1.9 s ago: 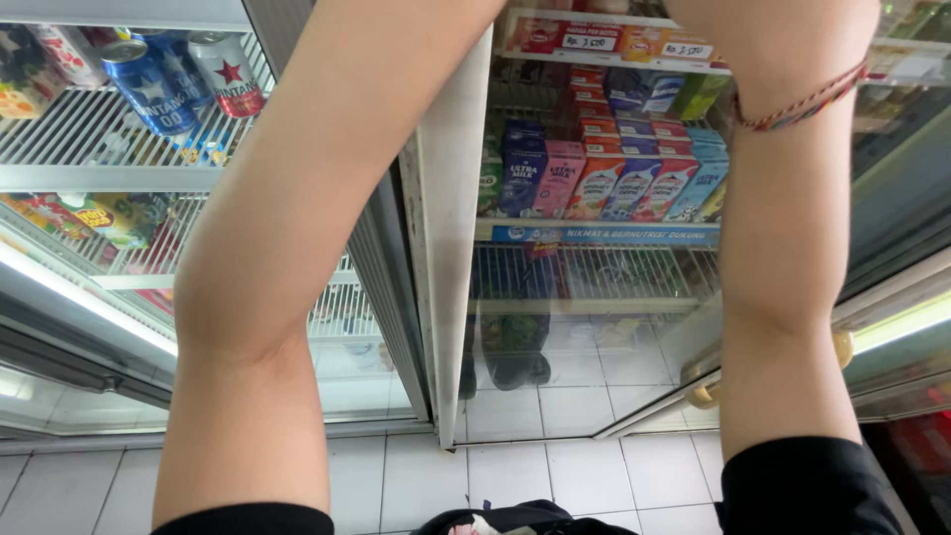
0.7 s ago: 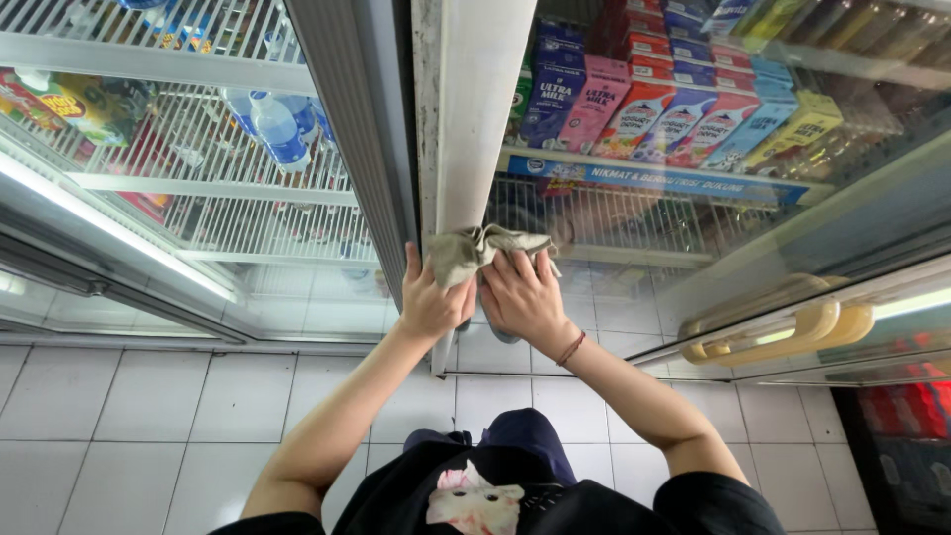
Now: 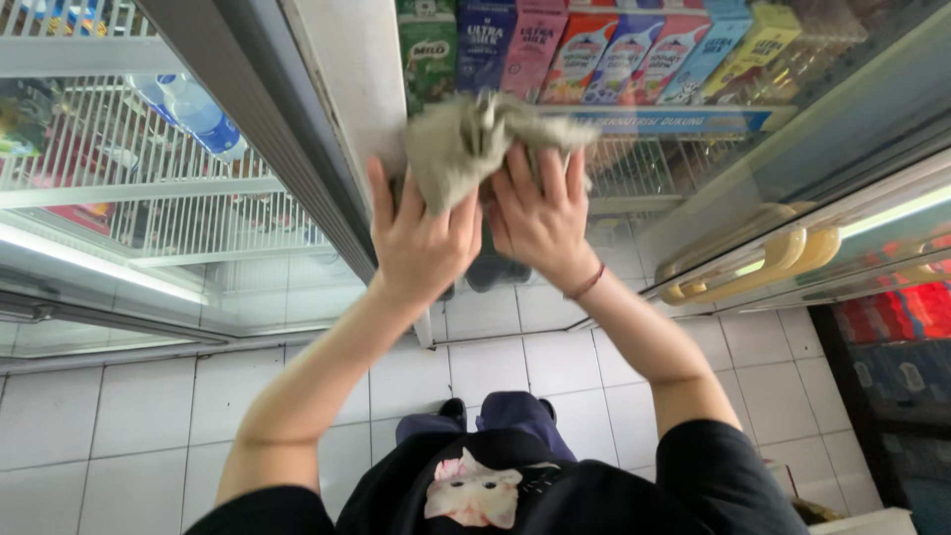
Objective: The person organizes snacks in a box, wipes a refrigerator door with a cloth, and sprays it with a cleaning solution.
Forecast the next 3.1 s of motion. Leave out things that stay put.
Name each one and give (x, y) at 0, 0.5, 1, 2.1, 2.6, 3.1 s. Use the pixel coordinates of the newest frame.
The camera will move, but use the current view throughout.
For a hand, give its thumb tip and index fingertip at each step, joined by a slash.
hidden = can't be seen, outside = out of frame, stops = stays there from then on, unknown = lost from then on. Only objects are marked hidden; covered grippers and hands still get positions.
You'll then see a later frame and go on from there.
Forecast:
olive green cloth: (483, 144) (565, 49) (637, 155) (636, 45) (736, 85) (792, 78)
left hand: (473, 182)/(475, 150) (594, 62)/(584, 18) (637, 175)/(608, 157) (683, 38)/outside (760, 117)/(771, 58) (789, 113)/(813, 59)
right hand: (490, 192)/(491, 145) (645, 77)/(656, 18) (673, 195)/(678, 147) (728, 68)/(758, 9) (756, 128)/(791, 71) (806, 119)/(855, 71)

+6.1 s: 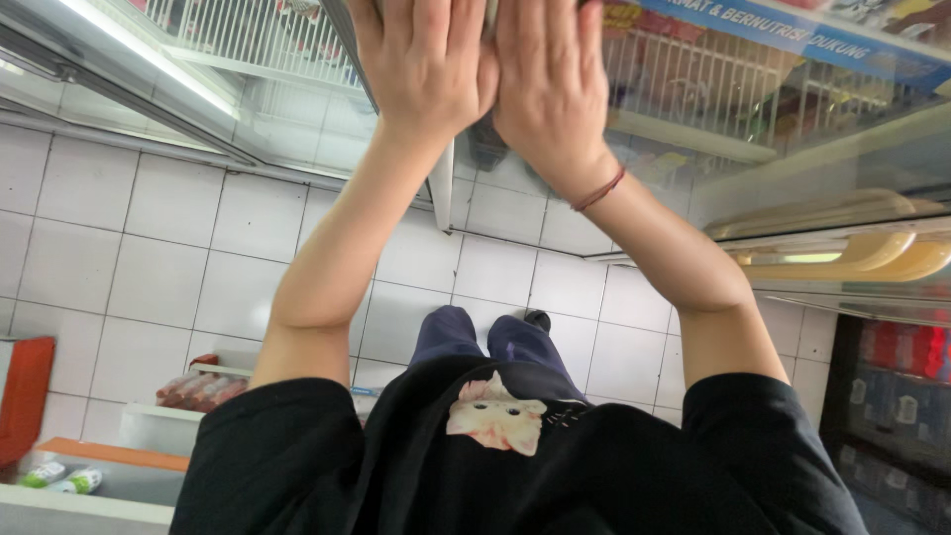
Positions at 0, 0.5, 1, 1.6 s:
olive green cloth: (490, 15) (451, 143) (541, 140) (517, 174)
right hand: (527, 65)/(526, 12) (501, 206)/(489, 171) (630, 229)/(642, 208) (621, 243)/(628, 235)

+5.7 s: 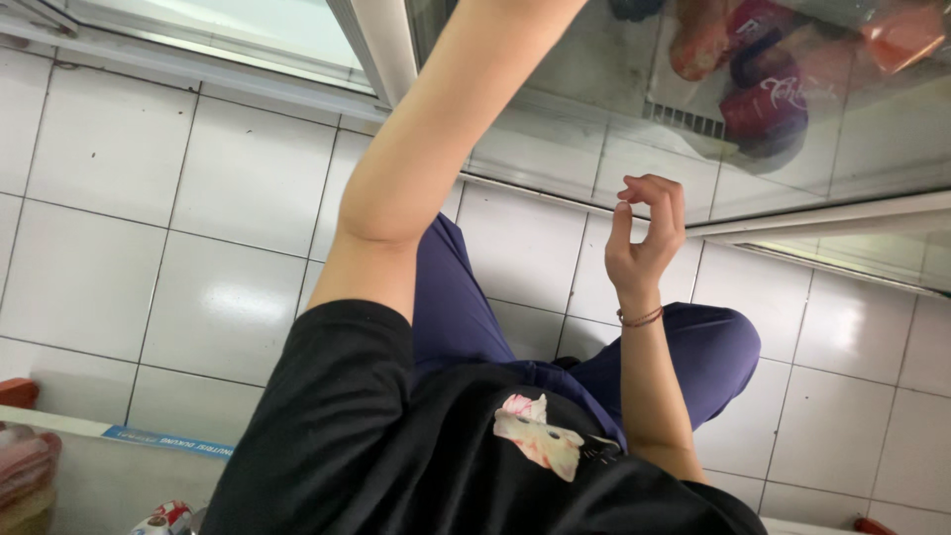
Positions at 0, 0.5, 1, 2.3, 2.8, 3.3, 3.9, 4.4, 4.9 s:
olive green cloth: hidden (475, 94) (462, 46) (552, 115) (560, 186) (776, 191) (681, 210) (626, 221) (639, 159)
right hand: (627, 204)/(626, 186) (560, 193)/(556, 176) (553, 224)/(548, 209) (687, 239)/(688, 225) (742, 254)/(747, 242) (774, 251)/(781, 239) (779, 266)/(784, 255) (776, 278)/(774, 270) (663, 238)/(662, 228)

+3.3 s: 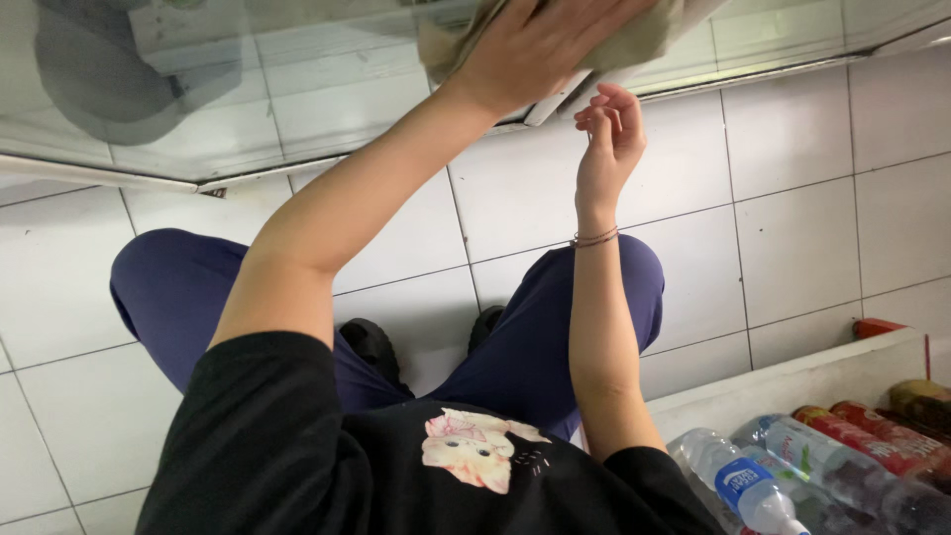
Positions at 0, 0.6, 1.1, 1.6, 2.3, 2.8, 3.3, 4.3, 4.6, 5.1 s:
olive green cloth: (550, 33) (481, 106) (448, 142) (389, 69) outside (198, 182) (4, 152) hidden hidden hidden
right hand: (597, 108)/(595, 89) (618, 122)/(616, 106) (617, 139)/(611, 130) (474, 150)/(465, 140) (398, 183)/(387, 175) (367, 198)/(356, 191) (341, 207)/(328, 201) outside unknown

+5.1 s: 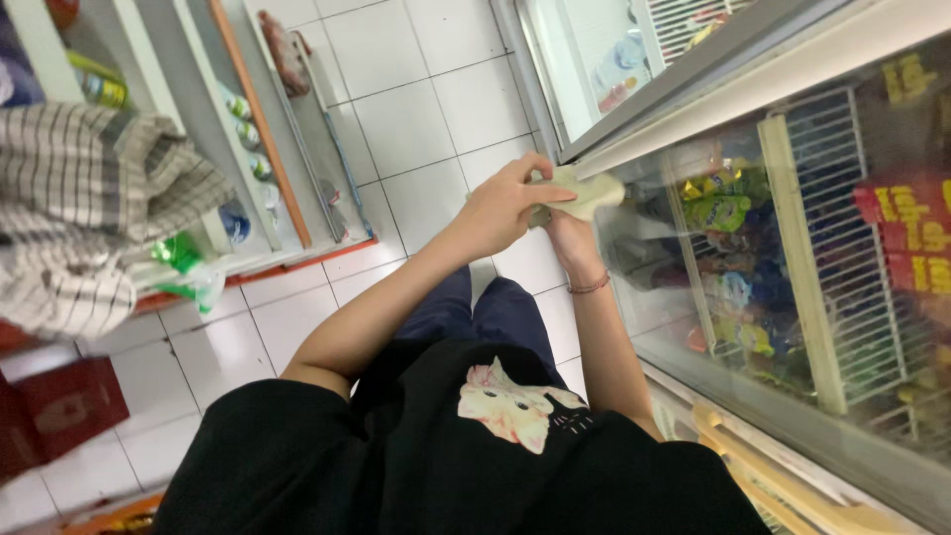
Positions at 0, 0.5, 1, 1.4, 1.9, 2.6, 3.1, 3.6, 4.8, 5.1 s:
olive green cloth: (576, 195) (455, 269) (322, 281) (222, 292) (191, 298) (77, 292) (56, 258) outside hidden hidden
black and white checkered cloth: (97, 208) (97, 208) (97, 208) (140, 202) (157, 224) (21, 370) (113, 359) (209, 337) (712, 323) (782, 305)
left hand: (529, 213)/(566, 196) (440, 289)/(443, 248) (135, 295)/outside (134, 293)/(70, 275) (158, 316)/(120, 308) outside (13, 477)/outside (42, 457)/(24, 398) (821, 373)/(809, 346) (949, 343)/(949, 312)
right hand: (547, 187)/(538, 173) (477, 231)/(464, 216) (357, 251)/(350, 230) (279, 253)/(274, 234) (256, 261)/(252, 241) (149, 251)/(158, 228) (124, 232)/(135, 219) (220, 303)/(221, 240) (771, 393)/(813, 372) (845, 369)/(840, 365)

